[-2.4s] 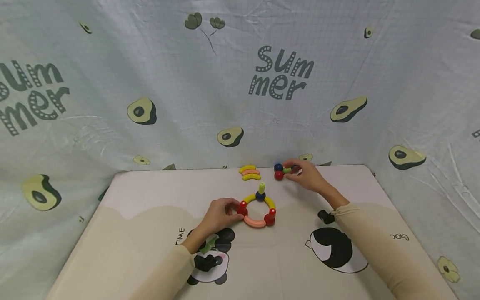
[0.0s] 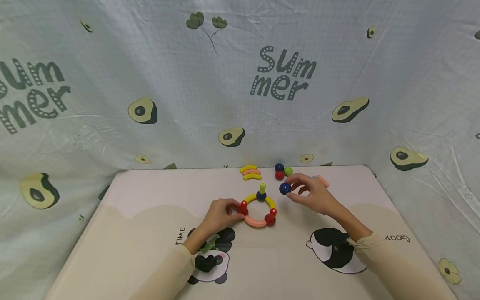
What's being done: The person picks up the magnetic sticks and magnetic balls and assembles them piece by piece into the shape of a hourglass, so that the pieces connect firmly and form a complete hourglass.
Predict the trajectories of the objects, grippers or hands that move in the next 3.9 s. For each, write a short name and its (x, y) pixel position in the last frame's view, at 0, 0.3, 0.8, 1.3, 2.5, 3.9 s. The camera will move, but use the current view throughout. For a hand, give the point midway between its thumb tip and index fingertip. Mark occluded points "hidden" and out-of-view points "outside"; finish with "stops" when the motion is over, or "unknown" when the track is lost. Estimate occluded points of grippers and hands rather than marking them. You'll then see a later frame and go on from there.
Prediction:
dark blue magnetic ball: (285, 188) (279, 199) (276, 206) (276, 206) (265, 197) (265, 201)
left hand: (240, 211) (240, 211) (241, 211) (241, 211) (241, 208) (251, 206)
right hand: (283, 190) (277, 200) (274, 207) (274, 207) (262, 198) (261, 200)

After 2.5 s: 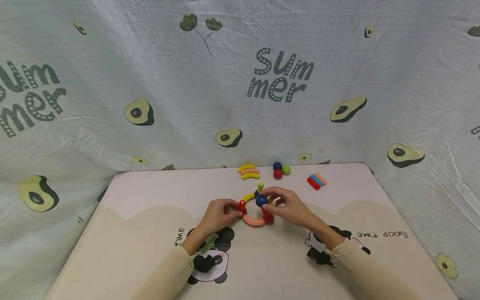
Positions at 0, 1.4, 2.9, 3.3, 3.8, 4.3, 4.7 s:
left hand: (239, 210) (248, 209) (244, 204) (238, 210) (240, 214) (249, 221) (249, 222)

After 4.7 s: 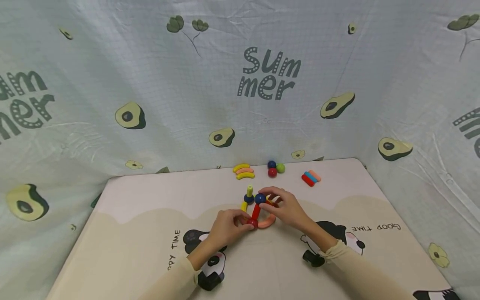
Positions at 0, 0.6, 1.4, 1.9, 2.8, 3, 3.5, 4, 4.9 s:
left hand: (249, 221) (247, 189) (253, 198) (253, 199) (249, 201) (249, 201) (252, 200) stops
right hand: (256, 200) (258, 200) (260, 200) (260, 199) (271, 188) (284, 180) (302, 177) (308, 172) (310, 176)

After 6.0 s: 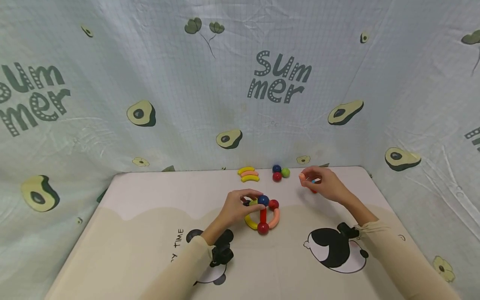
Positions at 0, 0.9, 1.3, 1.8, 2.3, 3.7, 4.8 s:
straight pink magnetic stick: (302, 179) (272, 183) (267, 187) (265, 187) stops
right hand: (298, 179) (268, 184) (263, 188) (261, 188) (260, 185) (291, 180) (311, 180)

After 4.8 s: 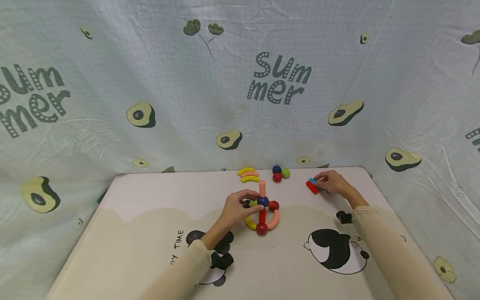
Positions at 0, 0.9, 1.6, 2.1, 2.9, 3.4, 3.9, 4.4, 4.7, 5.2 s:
light blue magnetic stick: (314, 182) (315, 181) (288, 186) (275, 187) (269, 188) stops
right hand: (311, 182) (311, 182) (285, 187) (272, 188) (267, 188) (266, 188) (266, 188) (267, 188) (269, 185) (282, 173)

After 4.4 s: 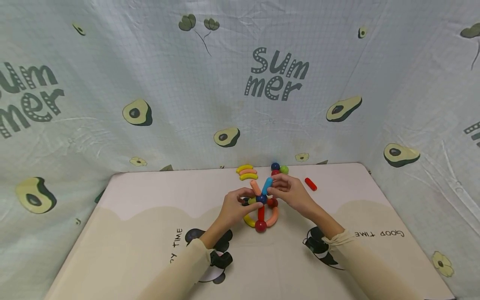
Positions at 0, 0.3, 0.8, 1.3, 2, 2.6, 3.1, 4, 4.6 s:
lime green magnetic ball: (284, 170) (284, 170) (284, 170) (284, 171) (284, 170) (284, 170) (285, 173) (277, 163) (252, 174)
right hand: (265, 186) (268, 182) (281, 170) (282, 168) (281, 171) (282, 172) (283, 173) (274, 163) (249, 174)

